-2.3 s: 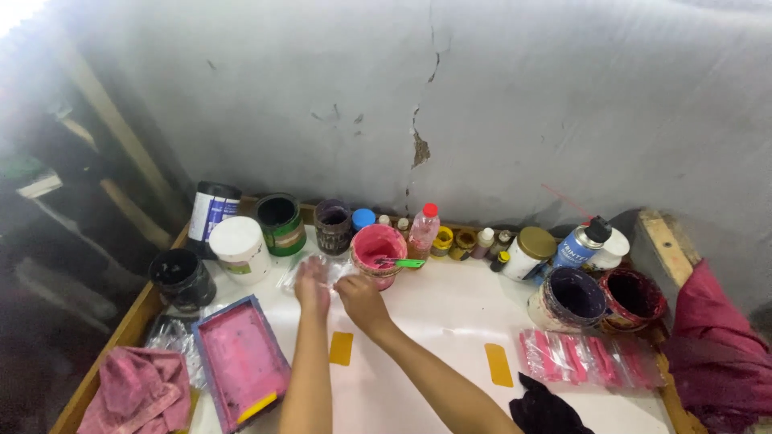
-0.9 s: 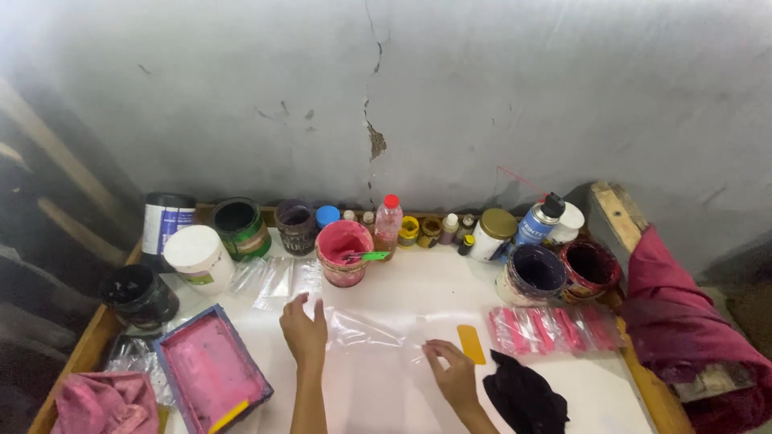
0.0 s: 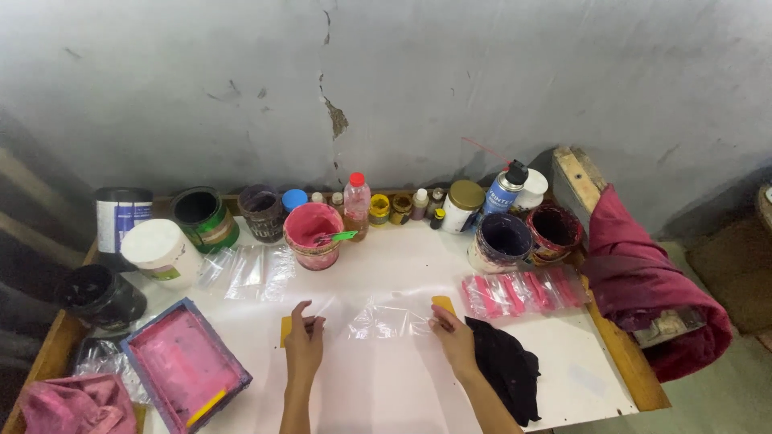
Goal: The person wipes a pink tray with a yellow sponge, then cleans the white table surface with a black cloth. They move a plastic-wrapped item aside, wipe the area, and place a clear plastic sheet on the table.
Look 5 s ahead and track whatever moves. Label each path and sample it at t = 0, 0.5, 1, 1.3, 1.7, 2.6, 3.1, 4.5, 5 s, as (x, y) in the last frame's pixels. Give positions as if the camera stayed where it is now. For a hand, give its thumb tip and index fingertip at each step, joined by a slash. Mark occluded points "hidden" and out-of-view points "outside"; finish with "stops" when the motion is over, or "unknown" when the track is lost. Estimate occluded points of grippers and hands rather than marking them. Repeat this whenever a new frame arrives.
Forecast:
left hand: (316, 323)/(311, 306) (313, 324)/(321, 302) (315, 326)/(317, 301) (313, 327)/(317, 300) (313, 326)/(315, 302) (346, 332)/(345, 326) (374, 317)/(373, 301) (337, 316)/(330, 292) (335, 316)/(328, 293)
right hand: (430, 323)/(433, 307) (437, 312)/(435, 295) (436, 314)/(432, 295) (435, 311)/(432, 293) (435, 311)/(431, 293) (420, 320)/(416, 309) (396, 319)/(391, 303) (355, 326)/(348, 305) (355, 355)/(345, 328)

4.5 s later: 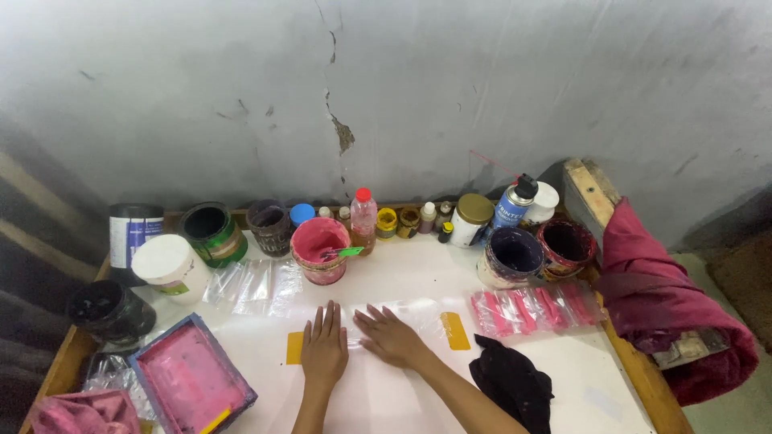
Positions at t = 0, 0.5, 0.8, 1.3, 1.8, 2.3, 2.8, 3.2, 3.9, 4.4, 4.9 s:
left hand: (343, 329)/(337, 305) (342, 330)/(335, 306) (372, 339)/(363, 313) (369, 345)/(358, 320) (343, 331)/(328, 309) (346, 345)/(339, 322) (346, 359)/(331, 334) (344, 351)/(328, 328) (327, 319)/(306, 304) (330, 321)/(309, 302) (328, 320)/(312, 311)
right hand: (361, 340)/(355, 319) (361, 371)/(351, 343) (397, 335)/(405, 309) (408, 319)/(418, 296) (420, 319)/(437, 297) (418, 321)/(431, 298) stops

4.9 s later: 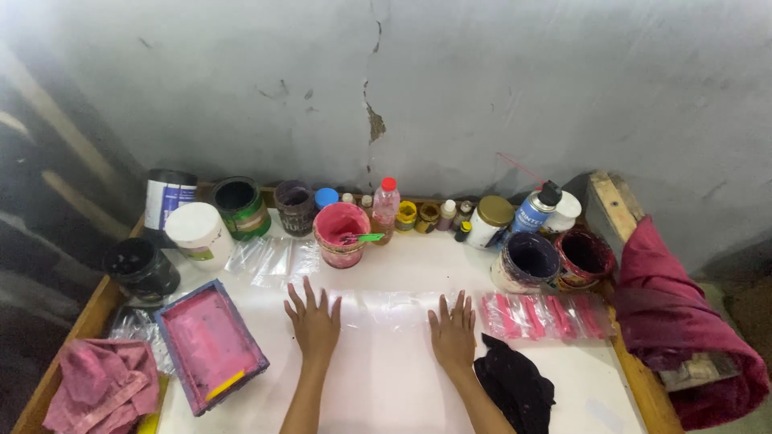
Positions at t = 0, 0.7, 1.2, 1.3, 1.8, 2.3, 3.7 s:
pink screen-printing tray with blue frame and yellow squeegee: (211, 345) (211, 345) (211, 345) (211, 345) (211, 346) (216, 348) (443, 312)
left hand: (340, 302)/(326, 292) (367, 343)/(354, 317) (332, 348)/(329, 345) (305, 350)/(299, 354) (169, 391)/(167, 382) (192, 403)/(181, 390) (425, 335)/(418, 320)
right hand: (430, 314)/(442, 296) (422, 335)/(428, 313) (395, 334)/(394, 315) (364, 335)/(359, 324) (249, 347)/(252, 336) (257, 365)/(261, 338) (477, 340)/(477, 324)

